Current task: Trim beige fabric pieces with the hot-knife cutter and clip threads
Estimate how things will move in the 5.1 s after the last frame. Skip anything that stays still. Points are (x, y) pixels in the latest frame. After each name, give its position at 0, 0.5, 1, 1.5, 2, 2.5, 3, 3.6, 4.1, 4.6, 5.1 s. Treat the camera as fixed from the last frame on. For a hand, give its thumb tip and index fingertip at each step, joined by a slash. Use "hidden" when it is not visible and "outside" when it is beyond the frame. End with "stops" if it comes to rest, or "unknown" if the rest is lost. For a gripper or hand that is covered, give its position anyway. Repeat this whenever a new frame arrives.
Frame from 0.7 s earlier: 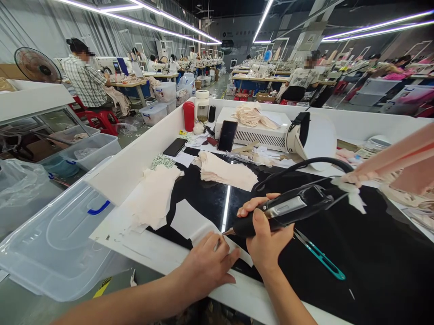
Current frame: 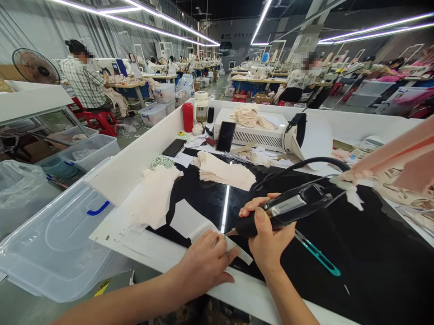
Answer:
black hot-knife cutter: (281, 209) (309, 214) (307, 235) (299, 233) (300, 234) (300, 235) (302, 235) (302, 231) (293, 219) (288, 212) (286, 212)
left hand: (233, 285)/(237, 248) (202, 233)/(211, 228) (205, 236)/(208, 228) (214, 249)/(216, 250) (222, 256)/(225, 255) (219, 251)/(224, 251) (218, 252)/(222, 250) (219, 253)/(223, 251) (218, 254)/(223, 251) stops
right hand: (254, 204)/(269, 198) (275, 209)/(291, 199) (267, 229)/(281, 219) (262, 230)/(276, 218) (261, 231)/(275, 218) (262, 231)/(276, 218) (262, 231)/(276, 219) (263, 228)/(278, 215) (255, 215)/(271, 205) (256, 208)/(272, 200) (254, 207)/(270, 199)

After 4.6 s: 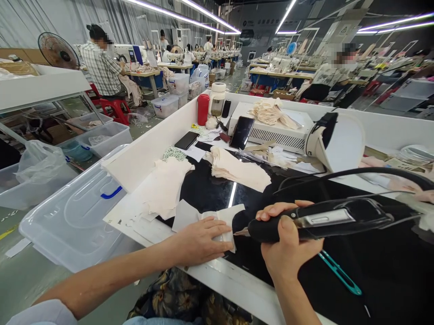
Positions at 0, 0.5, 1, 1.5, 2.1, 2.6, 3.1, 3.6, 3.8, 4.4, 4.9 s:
black hot-knife cutter: (317, 220) (316, 220) (317, 227) (324, 240) (329, 237) (319, 226) (313, 226) (319, 230) (321, 231) (320, 232) (321, 223)
pale beige fabric piece: (209, 220) (209, 220) (207, 231) (221, 246) (220, 248) (220, 248) (223, 252) (216, 251) stops
left hand: (224, 252)/(231, 248) (225, 253)/(231, 248) (228, 274)/(236, 256) (227, 250)/(230, 245) (225, 250)/(230, 247) (224, 250)/(230, 247) (228, 265)/(235, 252) (219, 222)/(235, 233) (215, 220)/(233, 231) (210, 224)/(230, 240) (210, 225)/(230, 240)
right hand: (278, 211)/(298, 205) (276, 210)/(296, 204) (274, 217)/(293, 211) (277, 230)/(296, 220) (281, 225)/(300, 217) (277, 216)/(297, 209) (273, 216)/(293, 210) (276, 219)/(296, 212) (277, 221)/(295, 213) (276, 220)/(295, 212) (277, 212)/(297, 207)

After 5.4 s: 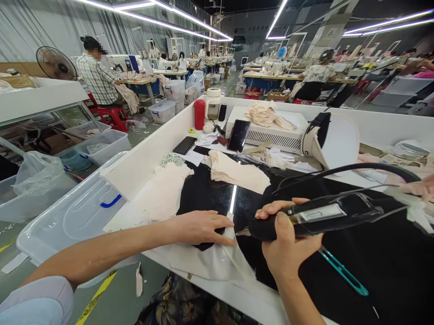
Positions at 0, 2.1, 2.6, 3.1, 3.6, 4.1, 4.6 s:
black hot-knife cutter: (313, 216) outside stops
pale beige fabric piece: (218, 257) hidden (242, 258) (224, 277) (224, 274) (214, 279) (211, 292)
teal thread snips: (342, 270) hidden hidden (292, 298) (265, 280) (260, 274) (249, 286)
left hand: (215, 231)/(234, 244) (235, 249)/(229, 246) (250, 266)/(233, 255) (252, 286)/(246, 277) (249, 290)/(238, 274) (244, 283)/(243, 281) (243, 296)/(243, 304)

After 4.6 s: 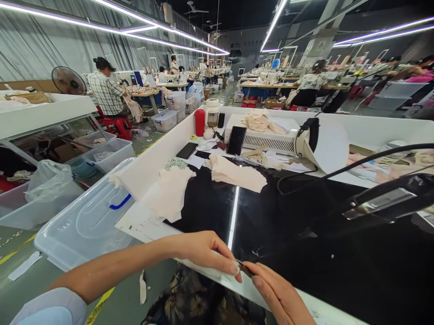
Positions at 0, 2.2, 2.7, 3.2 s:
pale beige fabric piece: (214, 274) hidden hidden (231, 212)
left hand: (241, 274)/(242, 284) (236, 282)/(226, 275) (252, 251)/(249, 247) (222, 185)/(218, 190)

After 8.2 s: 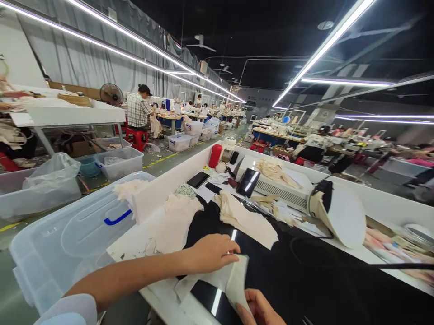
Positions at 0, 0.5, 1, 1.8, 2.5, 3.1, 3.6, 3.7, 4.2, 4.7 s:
black hot-knife cutter: hidden outside outside (336, 267) (321, 254) (316, 254) (313, 252) (314, 252) (319, 252) (312, 251)
pale beige fabric piece: (224, 277) (226, 280) (234, 294) (231, 301) (231, 300) stops
left hand: (238, 261)/(238, 259) (233, 293)/(234, 297) (239, 304)/(244, 309) (246, 294)/(240, 300) (243, 293)/(242, 302) (242, 294)/(243, 302) (240, 289)/(246, 295) (239, 289)/(247, 295) (238, 290)/(245, 296) (241, 291)/(247, 292)

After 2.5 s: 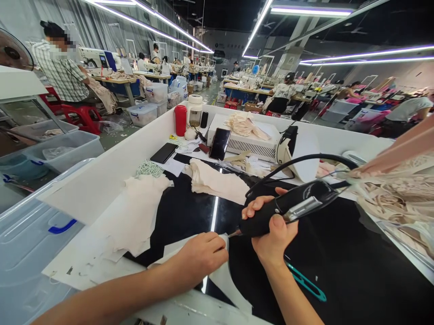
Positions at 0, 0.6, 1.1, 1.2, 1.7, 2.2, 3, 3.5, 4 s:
black hot-knife cutter: (288, 208) (284, 208) (281, 207) (281, 207) (286, 206) (280, 207) (276, 207) (272, 205) (279, 213)
pale beige fabric piece: (209, 265) (207, 265) (207, 265) (207, 265) (206, 265) (206, 265) (206, 264) (205, 263) (199, 255)
left hand: (220, 254)/(219, 262) (219, 255)/(220, 262) (216, 252)/(223, 254) (216, 252)/(223, 254) (215, 253)/(222, 254) (218, 252)/(223, 251) (218, 251)/(224, 248) (218, 251)/(223, 248) (221, 250)/(220, 252)
right hand: (272, 211)/(277, 190) (265, 213)/(270, 196) (263, 212)/(268, 195) (262, 212)/(268, 195) (267, 210)/(272, 193) (261, 211)/(267, 196) (256, 210)/(263, 197) (250, 208)/(258, 197) (258, 211)/(267, 202)

